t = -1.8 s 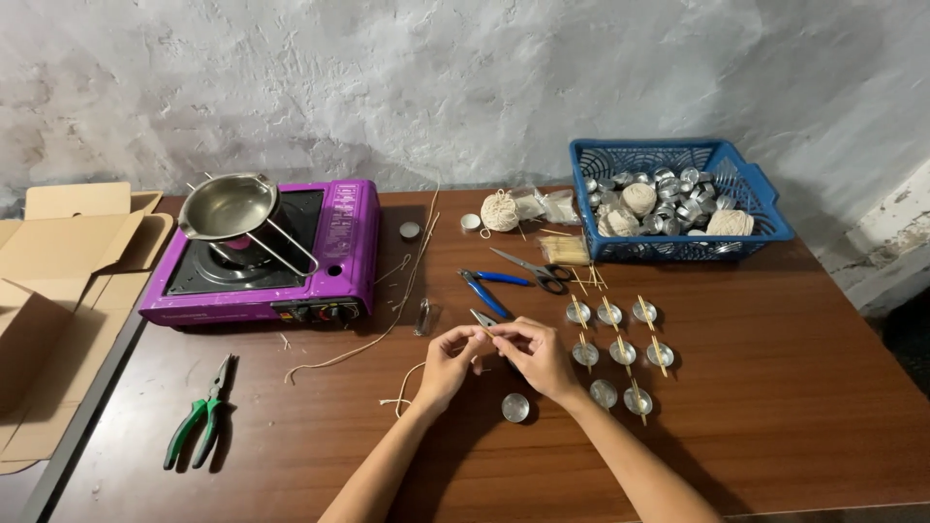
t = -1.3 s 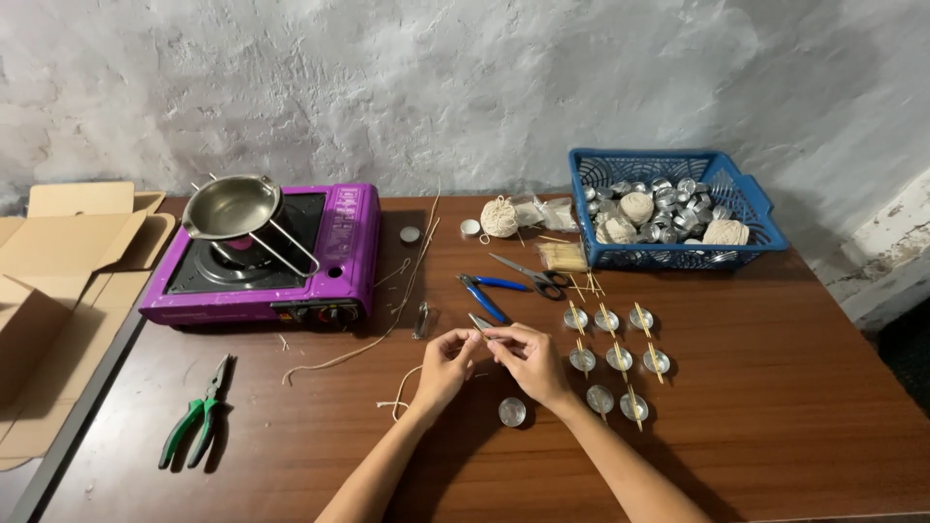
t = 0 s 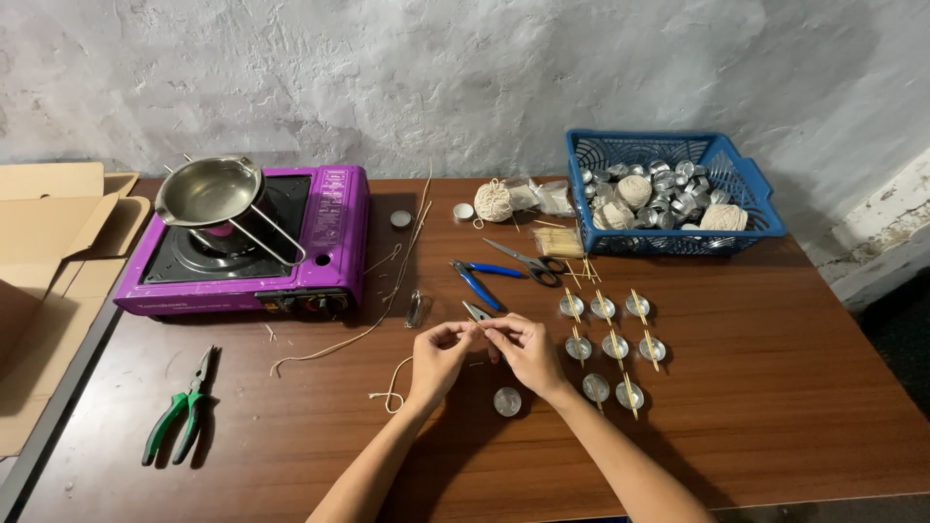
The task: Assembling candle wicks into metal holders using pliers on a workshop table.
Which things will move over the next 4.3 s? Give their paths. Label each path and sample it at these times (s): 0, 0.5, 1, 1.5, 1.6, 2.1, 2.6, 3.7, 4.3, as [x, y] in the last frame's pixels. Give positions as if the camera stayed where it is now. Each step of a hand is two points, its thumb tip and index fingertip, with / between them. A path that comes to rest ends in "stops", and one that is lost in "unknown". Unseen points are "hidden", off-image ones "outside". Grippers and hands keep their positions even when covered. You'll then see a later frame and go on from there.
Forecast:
cream wick string: [394, 379] [394, 379] [394, 380] [394, 380] [394, 380] [394, 379] [396, 378] [377, 392] [393, 379]
right hand: [487, 331]/[478, 323] [489, 332]/[481, 326] [488, 335]/[480, 328] [487, 336]/[479, 327] [484, 340]/[477, 328] [484, 334]/[481, 330] [489, 329]/[488, 328] [478, 345]/[482, 345] [488, 330]/[487, 328]

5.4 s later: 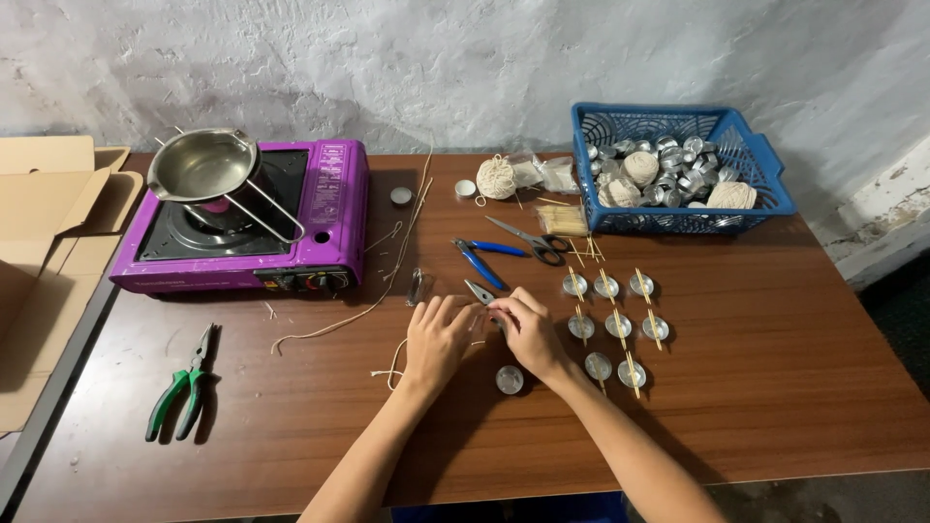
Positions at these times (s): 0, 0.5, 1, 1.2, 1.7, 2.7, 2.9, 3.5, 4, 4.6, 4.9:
cream wick string: [394, 360] [393, 360] [375, 373] [376, 373] [378, 373] [380, 373] [379, 373] [394, 360] stops
left hand: [474, 316]/[481, 311] [480, 322]/[470, 297] [479, 328]/[462, 299] [479, 327]/[459, 297] [487, 327]/[464, 304] [485, 335]/[465, 312] [481, 332]/[461, 310] [481, 310]/[467, 293] [478, 299]/[479, 296] [460, 297]/[462, 284] [456, 296]/[449, 278]
right hand: [490, 310]/[489, 307] [485, 318]/[484, 310] [482, 323]/[483, 321] [484, 323]/[484, 319] [487, 318]/[485, 316] [486, 331]/[483, 326] [485, 325]/[483, 324] [485, 317]/[483, 302] [474, 309]/[475, 303] [507, 342]/[523, 328] [520, 320]/[528, 329]

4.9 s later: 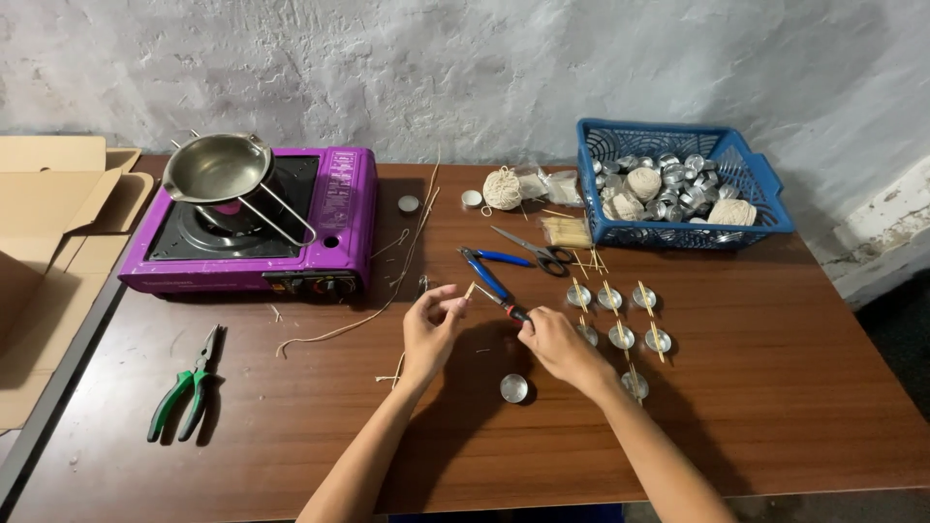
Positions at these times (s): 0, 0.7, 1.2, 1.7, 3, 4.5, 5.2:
cream wick string: [400, 365] [466, 296] [465, 294] [471, 291] stops
left hand: [464, 302]/[457, 285] [459, 301]/[446, 281] [457, 301]/[438, 280] [465, 298]/[460, 287] [465, 297]/[467, 294] stops
right hand: [526, 328]/[533, 337] [517, 334]/[516, 345] [509, 342]/[511, 336] [495, 328]/[509, 342] stops

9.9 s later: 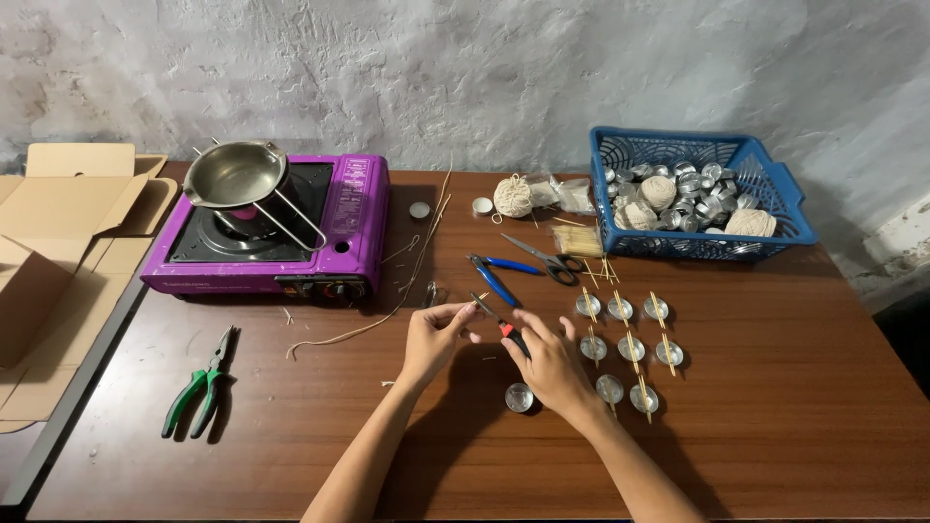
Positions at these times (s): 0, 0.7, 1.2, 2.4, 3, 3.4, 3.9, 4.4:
left hand: [479, 308]/[482, 300] [477, 307]/[480, 299] [479, 307]/[482, 298] [477, 304]/[480, 296] [461, 295]/[465, 285] [474, 304]/[472, 298] [481, 312]/[477, 297] [468, 299]/[465, 292]
right hand: [503, 338]/[518, 345] [503, 344]/[520, 349] [498, 339]/[516, 349] [500, 332]/[514, 338] [499, 347]/[521, 344] [503, 343]/[517, 334] [493, 317]/[492, 312] [495, 299]/[515, 268]

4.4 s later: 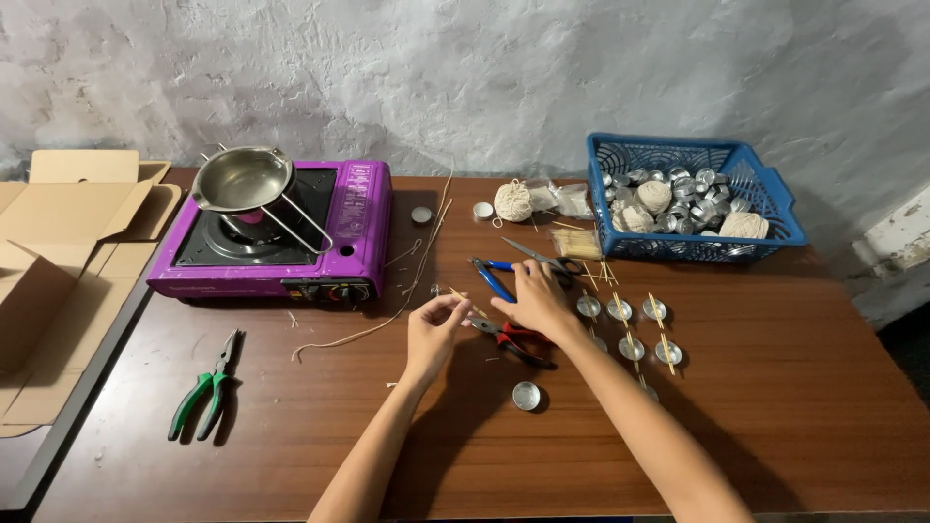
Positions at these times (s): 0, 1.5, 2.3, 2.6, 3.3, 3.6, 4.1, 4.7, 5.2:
blue-handled wire cutters: [496, 275] [512, 335] [504, 336] [503, 337] [497, 336] [495, 337] [494, 338] [497, 337] [503, 342]
right hand: [496, 301]/[515, 271] [530, 313]/[499, 350] [519, 325]/[494, 355] [517, 326]/[498, 355] [510, 328]/[488, 358] [507, 329]/[487, 358] [507, 329]/[489, 359] [511, 328]/[493, 358] [522, 328]/[491, 358]

